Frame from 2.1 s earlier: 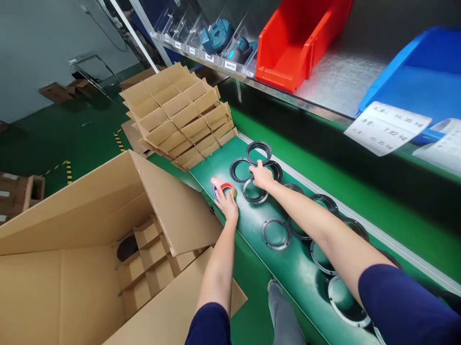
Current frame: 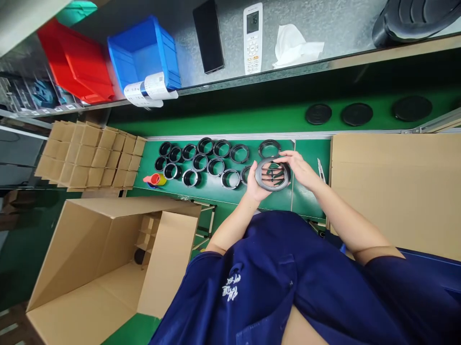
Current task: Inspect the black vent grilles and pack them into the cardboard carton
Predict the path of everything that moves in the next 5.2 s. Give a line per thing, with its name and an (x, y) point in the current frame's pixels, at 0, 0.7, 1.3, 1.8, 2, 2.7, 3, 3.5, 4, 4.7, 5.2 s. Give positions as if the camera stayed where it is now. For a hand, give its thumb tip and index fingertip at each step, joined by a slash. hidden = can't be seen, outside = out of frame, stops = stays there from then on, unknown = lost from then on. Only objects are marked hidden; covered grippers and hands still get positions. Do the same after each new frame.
black round vent grille: (273, 173) (266, 190) (279, 175) (279, 180) stops
black round vent grille: (318, 114) (318, 114) (318, 114) (300, 119) (293, 121) (264, 167) (261, 171) (259, 174) (268, 147) stops
black round vent grille: (357, 114) (357, 114) (357, 114) (357, 114) (357, 114) (357, 114) (357, 114) (357, 114) (357, 114) (318, 113) (252, 170)
left hand: (256, 161)/(277, 161) (259, 177)/(271, 181) (247, 188)/(253, 190) (250, 173)/(255, 173) (255, 156)/(260, 156) (245, 154)/(265, 154) (242, 158)/(262, 159) (245, 162)/(261, 162) (243, 168)/(251, 169) (259, 156)/(263, 154) (233, 159)/(254, 155)
right hand: (290, 159)/(274, 163) (263, 202)/(261, 177) (267, 178)/(272, 162) unknown

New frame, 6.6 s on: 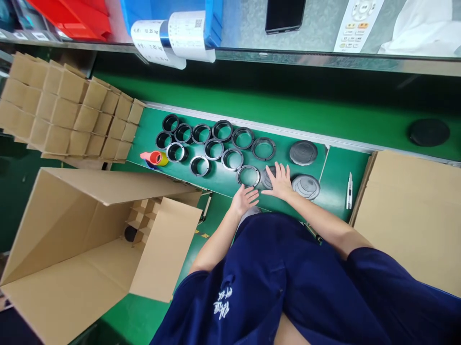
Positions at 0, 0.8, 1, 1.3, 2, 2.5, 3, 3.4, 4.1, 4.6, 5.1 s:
black round vent grille: (303, 152) (303, 152) (303, 152) (303, 152) (303, 152) (303, 152) (303, 152) (304, 151) (198, 198) (126, 229) (144, 206)
black round vent grille: (428, 132) (377, 126) (365, 125) (285, 158) (276, 182) (264, 178) (267, 146) (267, 150) (223, 179) (115, 238) (133, 221)
left hand: (245, 184)/(254, 188) (278, 182)/(280, 173) (299, 166)/(296, 160) (272, 146)/(291, 144) (251, 168)/(277, 168) (248, 166)/(266, 166) (230, 175)/(239, 178) (264, 164)/(271, 148) (237, 192)/(216, 168) (132, 230)/(117, 232) (147, 215)/(138, 213)
right hand: (262, 187)/(267, 164) (454, 102)/(435, 117) (388, 123)/(387, 135) (310, 163)/(306, 162) (298, 169)/(277, 168) (262, 191)/(262, 162) (254, 152)/(260, 133) (279, 152)/(285, 135) unknown

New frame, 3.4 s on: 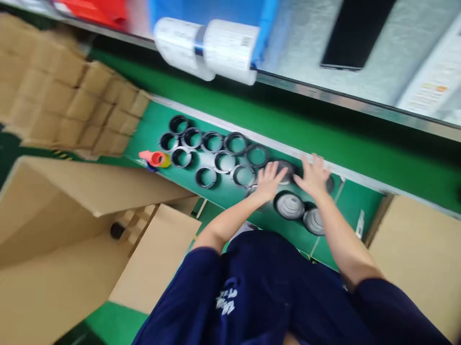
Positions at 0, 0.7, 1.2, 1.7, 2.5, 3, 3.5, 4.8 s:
black round vent grille: (314, 220) (314, 220) (314, 220) (314, 220) (314, 220) (306, 209) (206, 231) (131, 196)
black round vent grille: (320, 181) (201, 215) (115, 239) (136, 206) (130, 208) (126, 209) stops
black round vent grille: (289, 205) (289, 205) (289, 205) (289, 205) (289, 205) (286, 202) (180, 232) (133, 245)
black round vent grille: (281, 173) (227, 227) (91, 248) (116, 224) stops
left hand: (276, 189)/(286, 173) (248, 221)/(230, 194) (121, 235)/(103, 235) (138, 215)/(128, 212) (134, 215)/(132, 208) (282, 221)/(298, 199) (191, 249)/(169, 226) (137, 241)/(130, 244)

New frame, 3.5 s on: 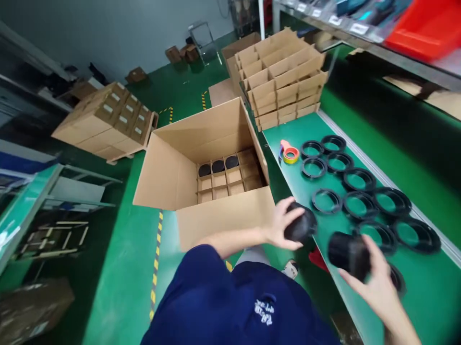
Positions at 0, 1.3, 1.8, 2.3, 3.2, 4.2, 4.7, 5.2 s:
black round vent grille: (349, 255) (239, 155) hidden hidden hidden hidden hidden hidden
black round vent grille: (300, 224) (202, 182) hidden hidden hidden hidden hidden hidden
left hand: (301, 249)/(303, 211) (209, 186)/(203, 183) (276, 205)/(278, 198) (411, 317)/(436, 300) unknown
right hand: (337, 273)/(363, 242) (240, 166)/(245, 161) (256, 196)/(256, 195) outside/(400, 344) outside unknown

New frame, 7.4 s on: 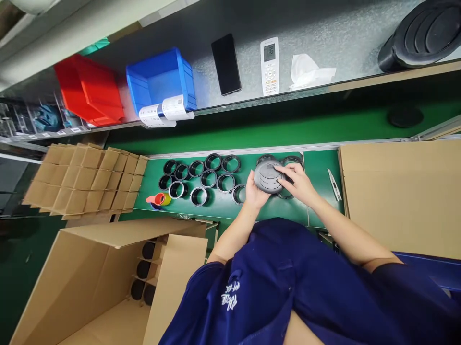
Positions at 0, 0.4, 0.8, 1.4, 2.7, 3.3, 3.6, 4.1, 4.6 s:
black round vent grille: (269, 176) (272, 190) (281, 191) (286, 186) (290, 194) stops
black round vent grille: (405, 116) (405, 116) (405, 116) (405, 116) (325, 128) (281, 175) (283, 186) (279, 190) (291, 165)
left hand: (254, 170)/(269, 166) (256, 179)/(276, 179) (264, 181)/(282, 182) (262, 192)/(268, 192) (284, 157)/(284, 156) (264, 162)/(284, 164) (265, 168)/(284, 175) (268, 173)/(284, 182) (260, 172)/(272, 177)
right hand: (280, 180)/(277, 168) (290, 178)/(276, 180) (291, 192)/(282, 181) (278, 196)/(284, 175) (332, 122)/(333, 132) (295, 168)/(292, 160) (289, 180)/(282, 181) (281, 211)/(276, 188) (282, 175)/(287, 155)

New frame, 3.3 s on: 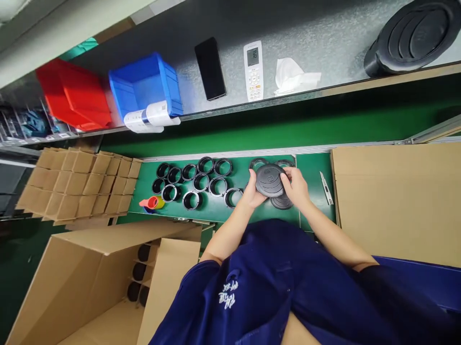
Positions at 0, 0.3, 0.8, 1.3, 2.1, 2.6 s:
black round vent grille: (282, 200) (282, 200) (282, 200) (282, 200) (303, 202) (173, 249)
black round vent grille: (271, 180) (269, 201) (267, 203) (284, 164) hidden hidden
left hand: (252, 169)/(273, 170) (253, 174)/(272, 182) (257, 179)/(274, 187) (250, 177)/(262, 181) (300, 214)/(307, 192) (180, 256)/(159, 248)
right hand: (282, 174)/(281, 165) (276, 188)/(270, 187) (269, 219)/(265, 195) (274, 179)/(279, 158) unknown

